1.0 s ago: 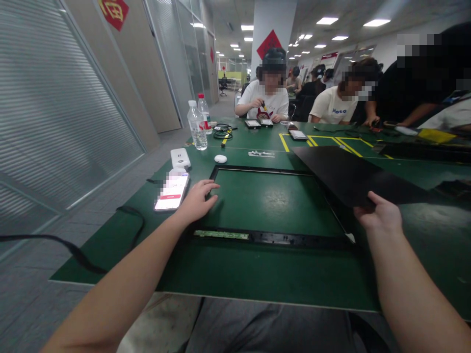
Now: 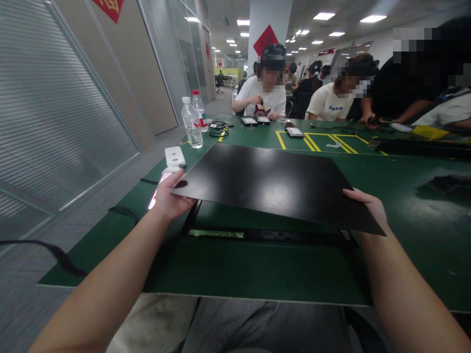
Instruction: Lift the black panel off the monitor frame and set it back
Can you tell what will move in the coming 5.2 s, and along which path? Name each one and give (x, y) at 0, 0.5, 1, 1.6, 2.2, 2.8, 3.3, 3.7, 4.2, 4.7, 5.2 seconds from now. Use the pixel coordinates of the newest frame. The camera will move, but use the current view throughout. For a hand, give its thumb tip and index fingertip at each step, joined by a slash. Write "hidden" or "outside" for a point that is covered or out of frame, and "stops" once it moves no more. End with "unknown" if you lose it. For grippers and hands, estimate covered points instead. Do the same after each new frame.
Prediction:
thin black panel: (276, 183) (252, 182) (254, 183) (258, 185) (262, 190) stops
left hand: (185, 172)/(190, 173) (180, 174)/(190, 167) (190, 179)/(199, 160) (199, 189)/(203, 167) (210, 191)/(205, 175) (211, 194)/(205, 178) (211, 194)/(206, 178) (212, 195)/(207, 179) stops
right hand: (341, 194)/(338, 184) (324, 197)/(316, 189) (331, 193)/(331, 178) (331, 191)/(332, 181) (332, 191)/(332, 184) (330, 190)/(329, 187) (331, 191)/(329, 188) (330, 191)/(329, 188) (329, 192)/(328, 189) stops

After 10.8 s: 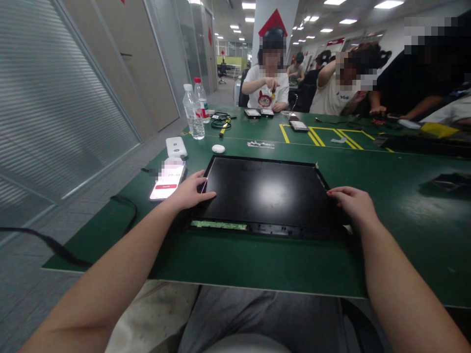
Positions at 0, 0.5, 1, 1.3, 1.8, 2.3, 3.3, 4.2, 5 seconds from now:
left hand: (217, 195)/(212, 183) (220, 199)/(217, 183) (219, 213)/(228, 195) (217, 217)/(228, 201) (213, 218)/(226, 198) (213, 217)/(227, 202) (207, 187)/(207, 179) (201, 187)/(210, 181) (204, 185)/(203, 176)
right hand: (330, 193)/(328, 194) (331, 193)/(329, 194) (332, 193)/(329, 194) (331, 192)/(329, 193) (318, 199)/(312, 189) (318, 199)/(312, 192) (328, 193)/(325, 189) unknown

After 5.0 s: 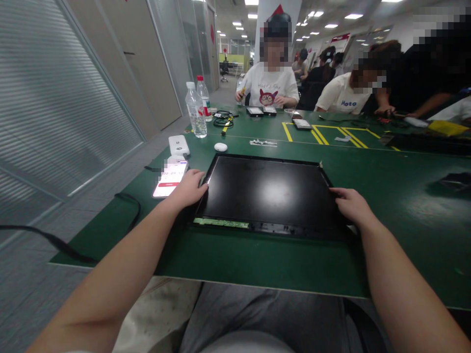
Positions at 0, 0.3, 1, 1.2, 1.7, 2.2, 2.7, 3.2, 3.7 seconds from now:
left hand: (207, 184)/(205, 175) (206, 184)/(206, 180) (205, 178)/(210, 172) (205, 177)/(209, 168) (208, 175)/(207, 166) (212, 181)/(209, 166) (217, 178)/(215, 168) (211, 180)/(215, 168) (207, 172)/(213, 165)
right hand: (336, 201)/(328, 191) (340, 197)/(336, 186) (340, 192)/(336, 188) (339, 194)/(336, 189) (338, 195)/(333, 191) (337, 195)/(332, 192) (335, 195)/(330, 191) stops

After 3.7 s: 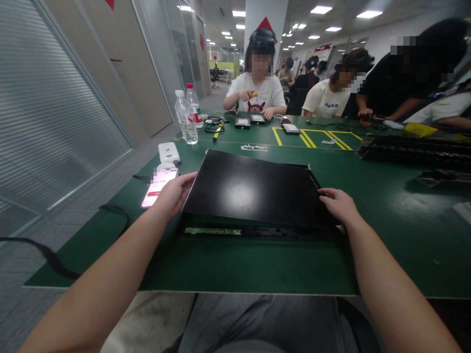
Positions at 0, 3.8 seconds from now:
thin black panel: (256, 187) (355, 179)
left hand: (198, 179)/(204, 172) (210, 190)/(209, 182)
right hand: (320, 197)/(317, 193) (363, 197)/(371, 194)

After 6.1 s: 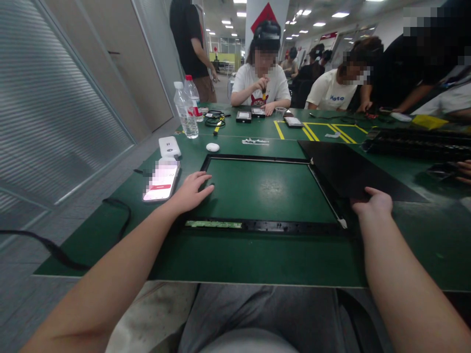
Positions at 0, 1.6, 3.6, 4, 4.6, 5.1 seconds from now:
thin black panel: (356, 172) (267, 175) (257, 181) stops
left hand: (213, 186)/(212, 178) (186, 166)/(189, 159) (196, 174)/(200, 170) unknown
right hand: (362, 188)/(366, 181) (338, 174)/(327, 173) (329, 180)/(326, 181) stops

